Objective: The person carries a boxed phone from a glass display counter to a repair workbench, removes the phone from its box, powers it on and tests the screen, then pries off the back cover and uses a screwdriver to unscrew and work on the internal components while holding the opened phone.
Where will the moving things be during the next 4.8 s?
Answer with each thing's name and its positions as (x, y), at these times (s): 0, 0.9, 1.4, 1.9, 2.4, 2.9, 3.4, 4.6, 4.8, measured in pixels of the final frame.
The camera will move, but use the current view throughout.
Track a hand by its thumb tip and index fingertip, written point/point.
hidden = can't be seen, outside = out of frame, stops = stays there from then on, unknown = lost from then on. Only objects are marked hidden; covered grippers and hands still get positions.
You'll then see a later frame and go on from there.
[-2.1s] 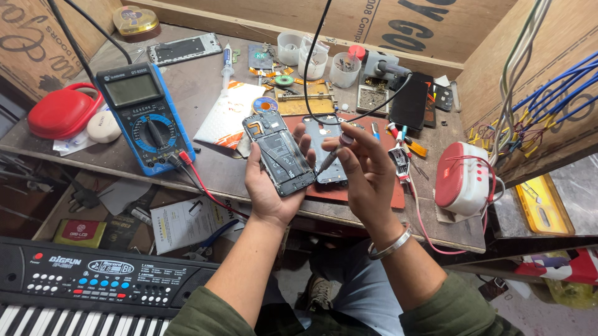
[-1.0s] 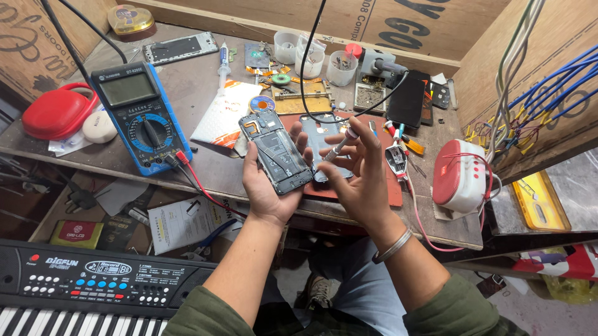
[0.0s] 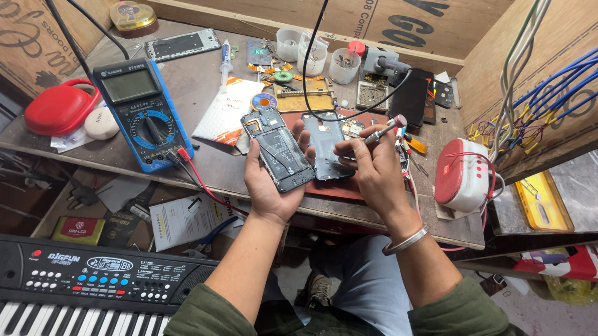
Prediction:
silver precision screwdriver with pink cap: (372, 139) (324, 154) (315, 168) (316, 167) (322, 164) (322, 164) (320, 161) (380, 136) (368, 142)
right hand: (359, 140)/(362, 136) (310, 173)/(340, 123) (304, 178)/(324, 144) (309, 170)/(313, 146) (320, 174)/(333, 148) (323, 168)/(331, 144) (303, 177)/(340, 129) (365, 137)/(367, 134) (347, 146)/(357, 119)

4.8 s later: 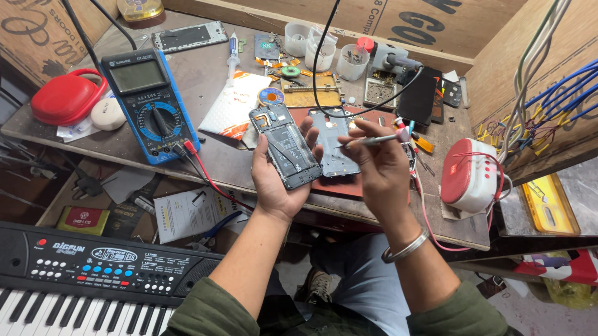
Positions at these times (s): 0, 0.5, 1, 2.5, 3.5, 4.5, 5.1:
silver precision screwdriver with pink cap: (376, 140) (322, 157) (320, 157) (314, 168) (314, 170) (309, 169) (378, 135)
right hand: (354, 143)/(365, 117) (305, 173)/(339, 124) (305, 175)/(334, 126) (303, 170)/(306, 148) (307, 174)/(310, 150) (294, 183)/(313, 142) (360, 143)/(376, 116)

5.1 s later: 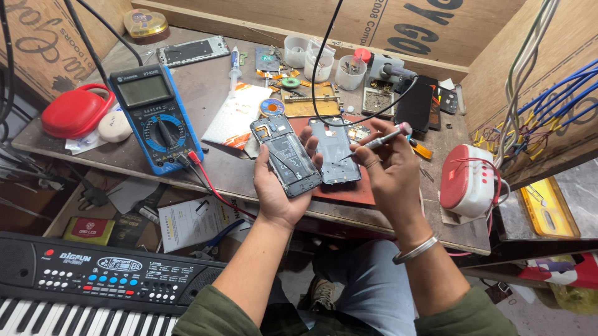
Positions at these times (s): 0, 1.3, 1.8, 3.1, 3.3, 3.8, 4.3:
silver precision screwdriver with pink cap: (377, 143) (315, 164) (312, 167) (306, 166) (303, 169) (306, 168) (303, 173)
left hand: (262, 144)/(290, 127) (262, 146)/(297, 130) (262, 145)/(307, 131) (262, 148)/(293, 130) (261, 143)/(303, 129) (262, 147)/(296, 132) (260, 141)/(305, 126)
right hand: (359, 151)/(374, 124) (301, 180)/(330, 131) (301, 182)/(320, 140) (297, 173)/(304, 146) (311, 173)/(304, 147) (306, 178)/(308, 149) (310, 171)/(311, 142)

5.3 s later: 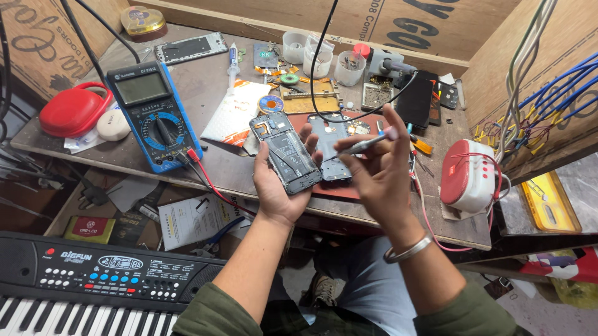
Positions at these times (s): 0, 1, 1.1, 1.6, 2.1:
silver precision screwdriver with pink cap: (364, 145) (333, 168) (329, 167) (314, 171) (317, 175)
left hand: (263, 142)/(290, 122) (263, 144)/(295, 125) (263, 141)/(301, 126) stops
right hand: (344, 159)/(377, 114) (323, 199)/(326, 178) (318, 198)/(319, 174) (318, 197)/(318, 173) (321, 193)/(323, 178)

